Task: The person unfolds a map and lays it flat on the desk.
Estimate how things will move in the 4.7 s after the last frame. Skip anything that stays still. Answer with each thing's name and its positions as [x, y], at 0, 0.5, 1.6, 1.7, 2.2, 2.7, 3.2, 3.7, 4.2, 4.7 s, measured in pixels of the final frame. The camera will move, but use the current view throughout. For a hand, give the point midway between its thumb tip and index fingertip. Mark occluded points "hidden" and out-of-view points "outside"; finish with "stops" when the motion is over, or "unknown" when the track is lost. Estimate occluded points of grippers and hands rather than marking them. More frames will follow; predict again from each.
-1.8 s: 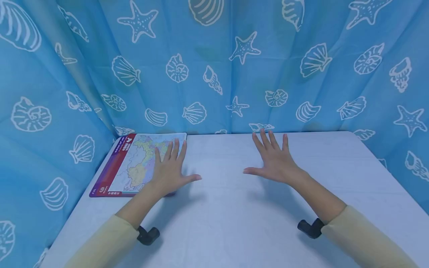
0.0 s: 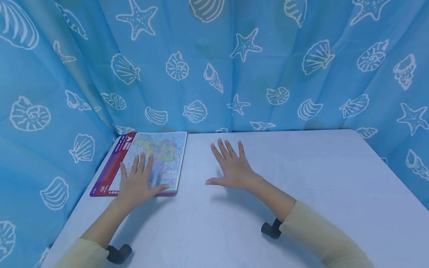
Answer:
red-edged folding China map: [144, 162] [144, 162] [144, 162] [144, 162] [144, 162] [146, 161] [147, 161] [146, 161] [148, 160] [153, 159]
right hand: [212, 161] [200, 167] unknown

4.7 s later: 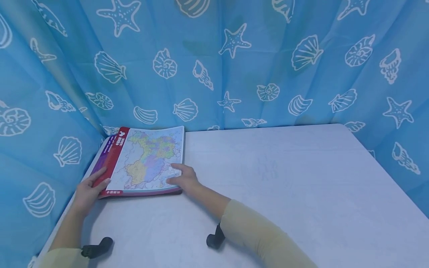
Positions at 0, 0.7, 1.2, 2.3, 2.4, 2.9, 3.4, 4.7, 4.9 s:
red-edged folding China map: [143, 160] [155, 159] [163, 159] [182, 158] [184, 159] [193, 158] [202, 157] [209, 156] [211, 154]
left hand: [116, 170] [127, 169] [135, 169] [152, 169] [154, 169] [165, 169] [174, 169] [182, 170] [182, 170]
right hand: [174, 171] [185, 171] [193, 170] [211, 168] [213, 169] [223, 169] [233, 167] [240, 163] [241, 162]

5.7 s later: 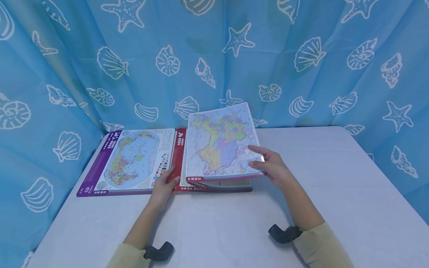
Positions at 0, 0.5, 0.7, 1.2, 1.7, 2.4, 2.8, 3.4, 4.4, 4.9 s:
red-edged folding China map: [217, 148] [223, 144] [225, 143] [232, 141] [236, 140] [244, 140] [250, 139] [258, 138] [268, 135] [275, 137]
right hand: [250, 154] [258, 149] [262, 147] [274, 141] [283, 137] [298, 132] [310, 132] [328, 132] [365, 132] [373, 139]

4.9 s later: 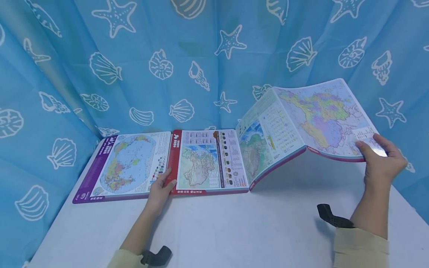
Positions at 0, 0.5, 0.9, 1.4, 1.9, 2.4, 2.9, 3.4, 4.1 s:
red-edged folding China map: [269, 137] [275, 141] [278, 145] [280, 151] [280, 154] stops
left hand: [179, 172] [179, 171] [179, 171] [179, 171] [178, 172] [178, 172] [176, 172] [166, 170] [135, 160]
right hand: [366, 136] [371, 143] [375, 149] [377, 161] [370, 165] stops

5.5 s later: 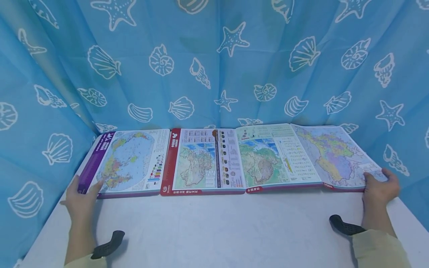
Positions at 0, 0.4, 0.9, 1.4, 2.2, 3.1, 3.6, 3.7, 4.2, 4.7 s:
left hand: [95, 176] [101, 179] stops
right hand: [372, 169] [375, 170] [376, 168] [366, 161] [350, 144] [306, 136] [292, 133] [289, 132] [271, 130] [255, 125]

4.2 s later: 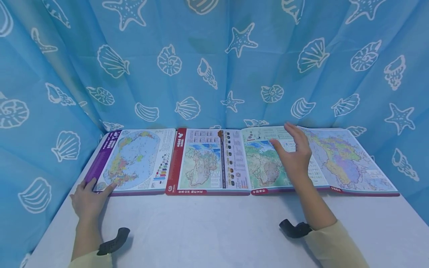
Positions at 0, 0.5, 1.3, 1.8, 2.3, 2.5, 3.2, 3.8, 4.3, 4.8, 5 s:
right hand: [279, 132] [263, 127] [227, 126] [199, 135] [175, 148] [171, 153] [168, 167] [165, 176] [162, 171] stops

